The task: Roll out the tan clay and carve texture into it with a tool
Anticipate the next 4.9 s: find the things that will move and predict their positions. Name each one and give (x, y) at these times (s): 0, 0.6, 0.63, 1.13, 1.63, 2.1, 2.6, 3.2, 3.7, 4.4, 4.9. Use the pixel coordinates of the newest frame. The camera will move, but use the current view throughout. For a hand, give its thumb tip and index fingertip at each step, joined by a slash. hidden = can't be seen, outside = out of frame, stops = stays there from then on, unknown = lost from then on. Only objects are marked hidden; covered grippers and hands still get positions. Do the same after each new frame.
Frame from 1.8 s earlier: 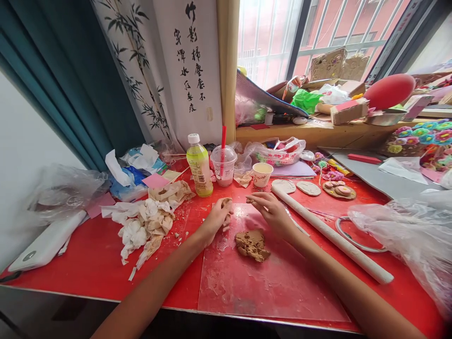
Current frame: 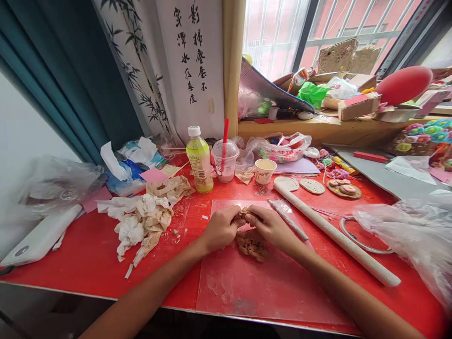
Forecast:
large lump of tan clay: (252, 247) (252, 247) (252, 247) (252, 247) (252, 247) (252, 247) (252, 247) (252, 247) (252, 247) (254, 242) (261, 246)
white rolling pin: (335, 233) (335, 233) (335, 233) (335, 233) (335, 233) (335, 233) (335, 233) (335, 233) (318, 215) (371, 183) (289, 164)
left hand: (245, 219)/(244, 223) (243, 207)/(243, 206) (244, 208)/(244, 207) (233, 200)/(235, 203) (235, 204)/(238, 206) (236, 204)/(239, 207) (247, 214)/(257, 210) (255, 222)/(260, 213) (259, 202)/(265, 196) (251, 228)/(258, 221) (274, 259)/(276, 232)
right hand: (246, 215)/(251, 225) (252, 205)/(247, 212) (251, 206)/(246, 212) (253, 205)/(250, 209) (251, 204)/(250, 210) (255, 204)/(253, 208) unknown

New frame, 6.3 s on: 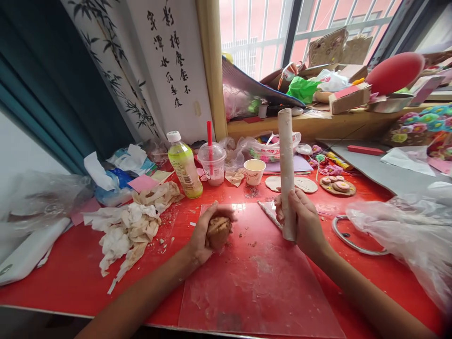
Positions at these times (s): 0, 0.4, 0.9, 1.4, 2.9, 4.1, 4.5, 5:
large lump of tan clay: (218, 233) (228, 223) (246, 237) hidden hidden (246, 249) (248, 237) (244, 231)
white rolling pin: (287, 175) (286, 176) (280, 177) (289, 171) (291, 182) (290, 203) (286, 200) (264, 229)
left hand: (220, 206)/(230, 216) (235, 200)/(240, 218) (256, 238)/(258, 227) (249, 228)/(257, 227) (262, 231)/(272, 237) (264, 231)/(261, 214) (243, 234)/(244, 238) (170, 336)/(177, 337)
right hand: (289, 190)/(283, 197) (287, 193)/(283, 201) (284, 194)/(281, 199) (287, 194)/(289, 192) (280, 200)/(283, 210) (288, 203)/(285, 208) (296, 219)/(300, 214) outside

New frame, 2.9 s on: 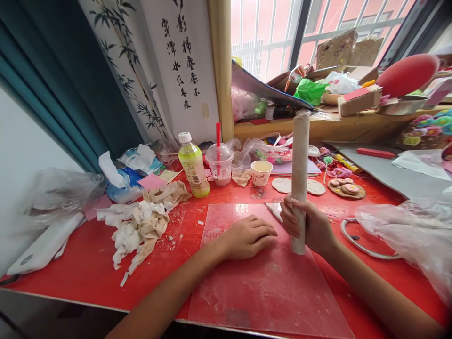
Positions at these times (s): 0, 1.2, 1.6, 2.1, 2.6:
large lump of tan clay: hidden (252, 249) (254, 237) (250, 231) (250, 231)
white rolling pin: (299, 183) (297, 204) (294, 200) (271, 230) (271, 230)
left hand: (271, 230)/(279, 237) (272, 231)/(268, 215) (253, 232)/(252, 236) (176, 331)/(183, 333) (215, 335)/(214, 316)
right hand: (289, 201)/(292, 211) (297, 204)/(293, 209) (304, 220)/(308, 215) outside outside

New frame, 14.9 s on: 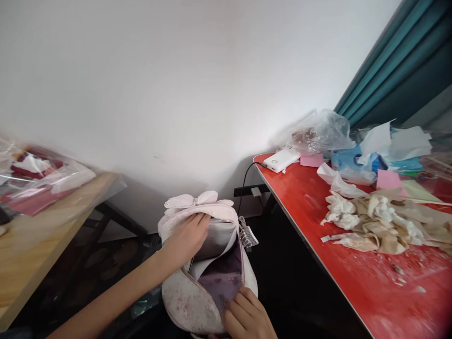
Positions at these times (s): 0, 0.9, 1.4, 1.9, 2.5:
pale pink backpack: (206, 268) (205, 257) (225, 207) (290, 208) (290, 208)
right hand: (216, 321)/(226, 326) (198, 317)/(207, 269) (213, 221)/(224, 191) unknown

